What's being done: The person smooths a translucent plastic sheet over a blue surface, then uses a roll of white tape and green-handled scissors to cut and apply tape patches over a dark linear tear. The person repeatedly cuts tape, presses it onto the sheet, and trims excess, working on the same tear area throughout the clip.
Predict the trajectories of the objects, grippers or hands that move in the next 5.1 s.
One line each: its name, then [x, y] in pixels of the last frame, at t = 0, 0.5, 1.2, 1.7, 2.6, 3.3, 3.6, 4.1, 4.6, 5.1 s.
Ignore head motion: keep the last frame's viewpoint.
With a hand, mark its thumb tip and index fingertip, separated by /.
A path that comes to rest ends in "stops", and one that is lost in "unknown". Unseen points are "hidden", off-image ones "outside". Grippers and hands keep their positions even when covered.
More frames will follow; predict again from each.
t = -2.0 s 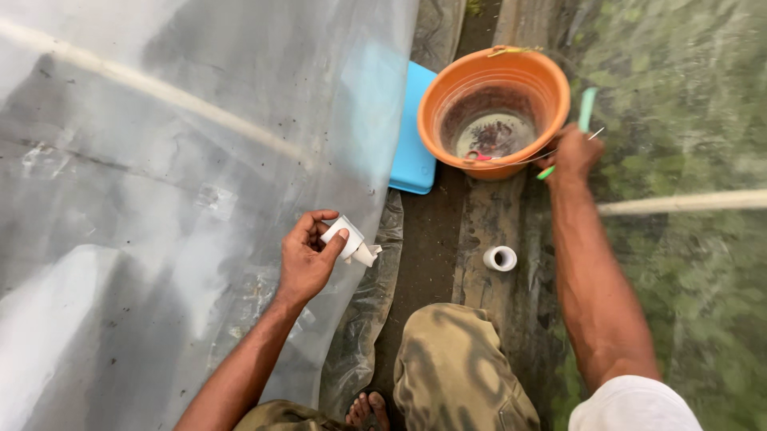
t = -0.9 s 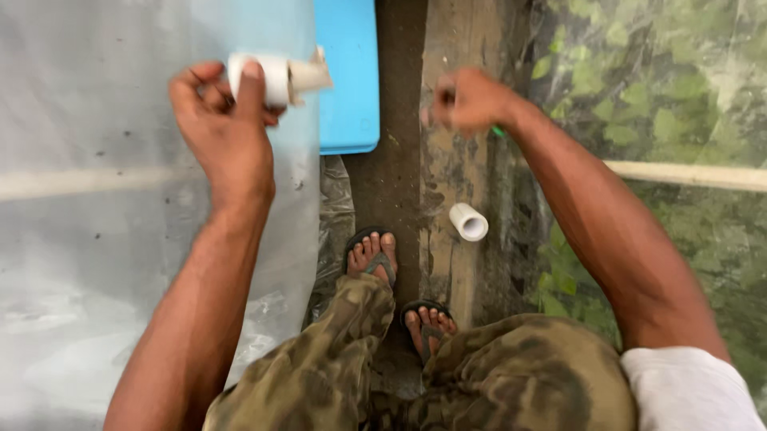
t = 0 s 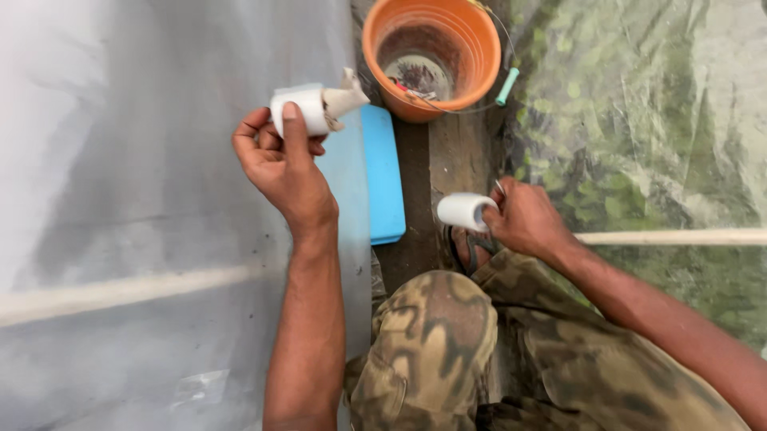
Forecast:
small white tape roll with torn cardboard core: [304, 110] [265, 142] [275, 92] [296, 97] [234, 129] [225, 140] [218, 141] [219, 141] [229, 138] [267, 139]
long white tape roll: [466, 212] [445, 53] [449, 9] [448, 38] [447, 84] [449, 77] stops
green-handled scissors: [500, 189] hidden hidden hidden [455, 52] [387, 153] [373, 165] [383, 162] [380, 163] [386, 158]
orange bucket: [431, 55] [429, 41] [430, 19] outside hidden hidden hidden hidden hidden hidden
left hand: [286, 108]/[271, 110] [253, 140]/[217, 135] [268, 84]/[224, 73] [284, 92]/[252, 83] [225, 124]/[193, 130] [219, 136]/[187, 143] [214, 134]/[181, 146] [212, 137]/[178, 143] [222, 136]/[190, 136] [266, 140]/[236, 127]
right hand: [484, 213]/[497, 207] [470, 51]/[464, 36] outside outside [455, 78]/[459, 65] [350, 140]/[357, 142] [339, 143]/[350, 141] [356, 131]/[357, 140] [349, 136]/[360, 145] [354, 140]/[358, 144]

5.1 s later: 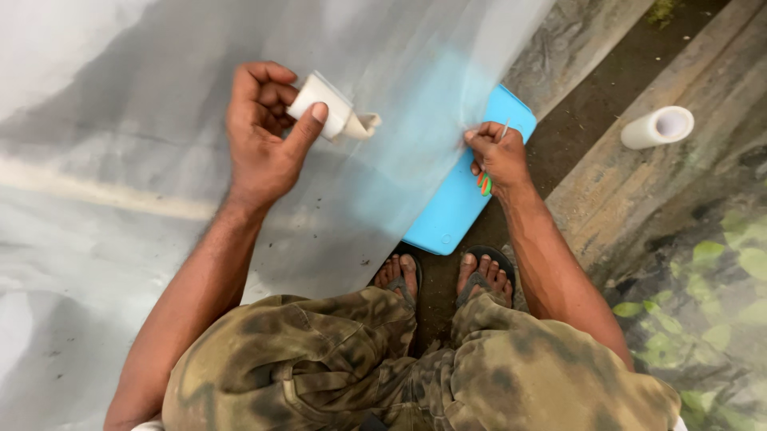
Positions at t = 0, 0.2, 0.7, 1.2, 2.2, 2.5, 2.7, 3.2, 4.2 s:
small white tape roll with torn cardboard core: [324, 105] [408, 145] [395, 144] [394, 137] [440, 165] [440, 170] [439, 171] [442, 171] [438, 158]
green-handled scissors: [488, 175] [497, 165] hidden hidden [486, 213] [485, 205] [485, 205] [490, 197] [501, 135]
left hand: [322, 106]/[295, 76] [406, 150]/[396, 115] [399, 145]/[390, 110] [398, 137]/[389, 105] [443, 171]/[436, 143] [448, 176]/[440, 148] [447, 180]/[439, 152] [438, 186]/[442, 167] [458, 162]/[430, 157]
right hand: [468, 133]/[470, 140] [482, 115]/[479, 126] [462, 112]/[482, 126] [422, 158]/[467, 101] [456, 166]/[451, 159] [457, 167]/[457, 172] [455, 168]/[457, 172] [461, 163]/[459, 171] [472, 129]/[478, 133]

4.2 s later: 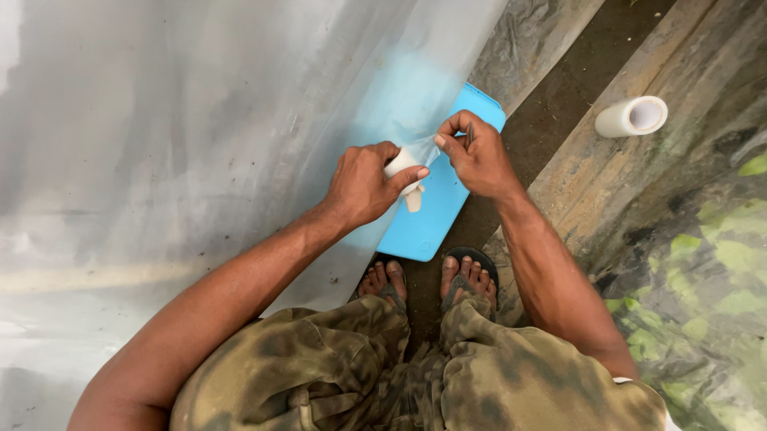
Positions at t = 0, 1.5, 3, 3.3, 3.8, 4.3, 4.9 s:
small white tape roll with torn cardboard core: [404, 169] [406, 152] [402, 151] [402, 151] stops
green-handled scissors: [469, 139] hidden [457, 159] [460, 143] [466, 116] [468, 162] [483, 176]
left hand: [425, 174]/[396, 168] [412, 147]/[399, 140] [406, 151]/[396, 140] [405, 152]/[394, 138] [401, 156]/[390, 139] [398, 156]/[390, 143] [395, 155]/[390, 144]
right hand: [438, 134]/[444, 138] [418, 128]/[434, 122] [413, 113]/[440, 118] [423, 121]/[443, 115] [435, 120]/[445, 108] [462, 167]/[471, 147] [480, 197]/[500, 180]

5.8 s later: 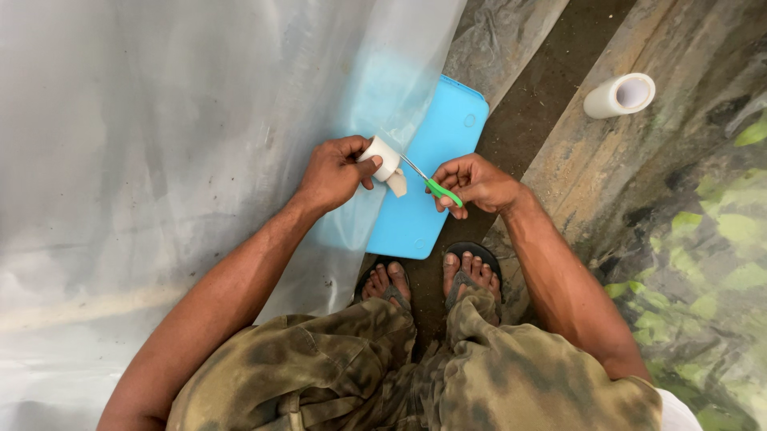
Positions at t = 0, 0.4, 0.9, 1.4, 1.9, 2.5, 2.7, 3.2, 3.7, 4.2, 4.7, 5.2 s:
small white tape roll with torn cardboard core: [382, 159] [381, 160] [381, 160] [379, 173] [371, 184] stops
green-handled scissors: [431, 183] [427, 174] [422, 170] [423, 121] [429, 118] [418, 112] [418, 107] [435, 125] [442, 97] [432, 80] [431, 81] [429, 100]
left hand: [377, 160]/[377, 161] [378, 161]/[376, 163] [377, 161]/[376, 163] [375, 171]/[378, 172] [365, 175]/[366, 186] [368, 179]/[368, 188] [369, 177]/[369, 187] [369, 178]/[363, 191] [370, 180]/[368, 191] stops
right hand: [442, 201]/[433, 192] [438, 191]/[427, 180] [432, 188]/[424, 178] [426, 142]/[417, 127] [403, 123]/[435, 146] [379, 130]/[419, 144] [379, 131]/[423, 143] [405, 146]/[436, 149] [403, 128]/[436, 124] [401, 103]/[429, 100] [394, 107]/[429, 100] [403, 133]/[431, 102]

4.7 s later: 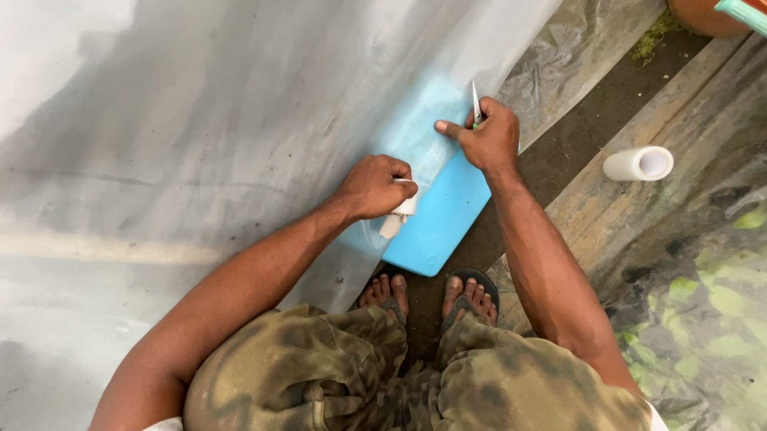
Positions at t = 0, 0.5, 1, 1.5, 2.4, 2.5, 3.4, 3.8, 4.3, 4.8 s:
small white tape roll with torn cardboard core: [404, 199] [401, 196] [399, 198] [363, 222] [353, 238] [354, 242] [365, 229] [364, 203] [348, 191] [345, 186]
green-handled scissors: [477, 113] [471, 129] [493, 184] [498, 204] [484, 230] [491, 229] [491, 179] [423, 173] [402, 169] [396, 161]
blue plastic box: [429, 180] [429, 180] [429, 180] [431, 179] [434, 169] [441, 164] [360, 114] stops
left hand: [408, 190]/[406, 197] [405, 189]/[402, 198] [397, 192]/[401, 197] [360, 222]/[371, 215] [348, 241]/[360, 231] [350, 243]/[361, 236] [362, 229]/[370, 225] [359, 201]/[364, 201] [348, 200]/[348, 189] [345, 202]/[347, 176]
right hand: [437, 128]/[471, 129] [440, 154]/[473, 131] [483, 159]/[476, 159] [472, 190]/[489, 184] [456, 232]/[476, 192] [463, 232]/[479, 186] [491, 146]/[485, 145] [396, 144]/[387, 142] [364, 183]/[360, 174] [358, 172]/[362, 170]

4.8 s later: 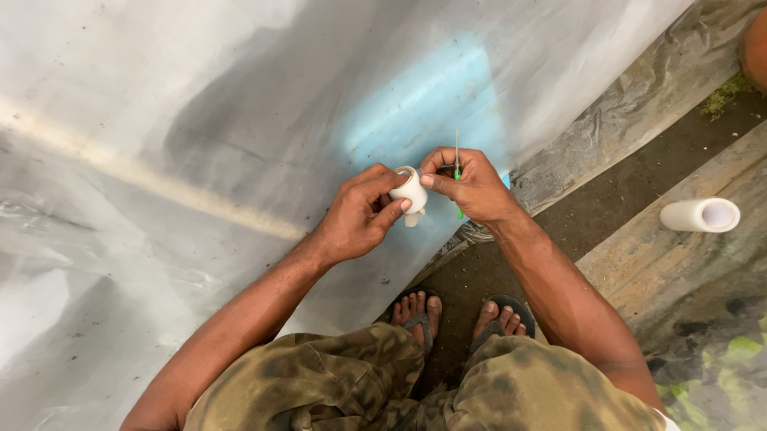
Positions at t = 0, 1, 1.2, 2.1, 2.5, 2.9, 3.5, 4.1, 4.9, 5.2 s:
small white tape roll with torn cardboard core: [409, 192] [413, 181] [406, 174] [403, 165] [401, 160] [399, 161] [398, 156] [395, 158] stops
green-handled scissors: [458, 176] [450, 159] [455, 146] [447, 136] [452, 129] [447, 123] [434, 117] [448, 122] [433, 112] [424, 108]
left hand: [408, 205]/[412, 183] [413, 195]/[409, 172] [410, 179]/[399, 161] [417, 163]/[392, 155] [404, 168]/[389, 150] [402, 166]/[388, 150] [401, 165]/[384, 147] [397, 166]/[383, 151] stops
right hand: [421, 181]/[425, 181] [422, 159]/[425, 163] [426, 141]/[431, 143] [420, 123]/[429, 127] [416, 120]/[433, 118] [415, 117]/[433, 122] [394, 128]/[434, 118] [410, 129]/[436, 121] [400, 125]/[425, 124] [387, 125]/[421, 122]

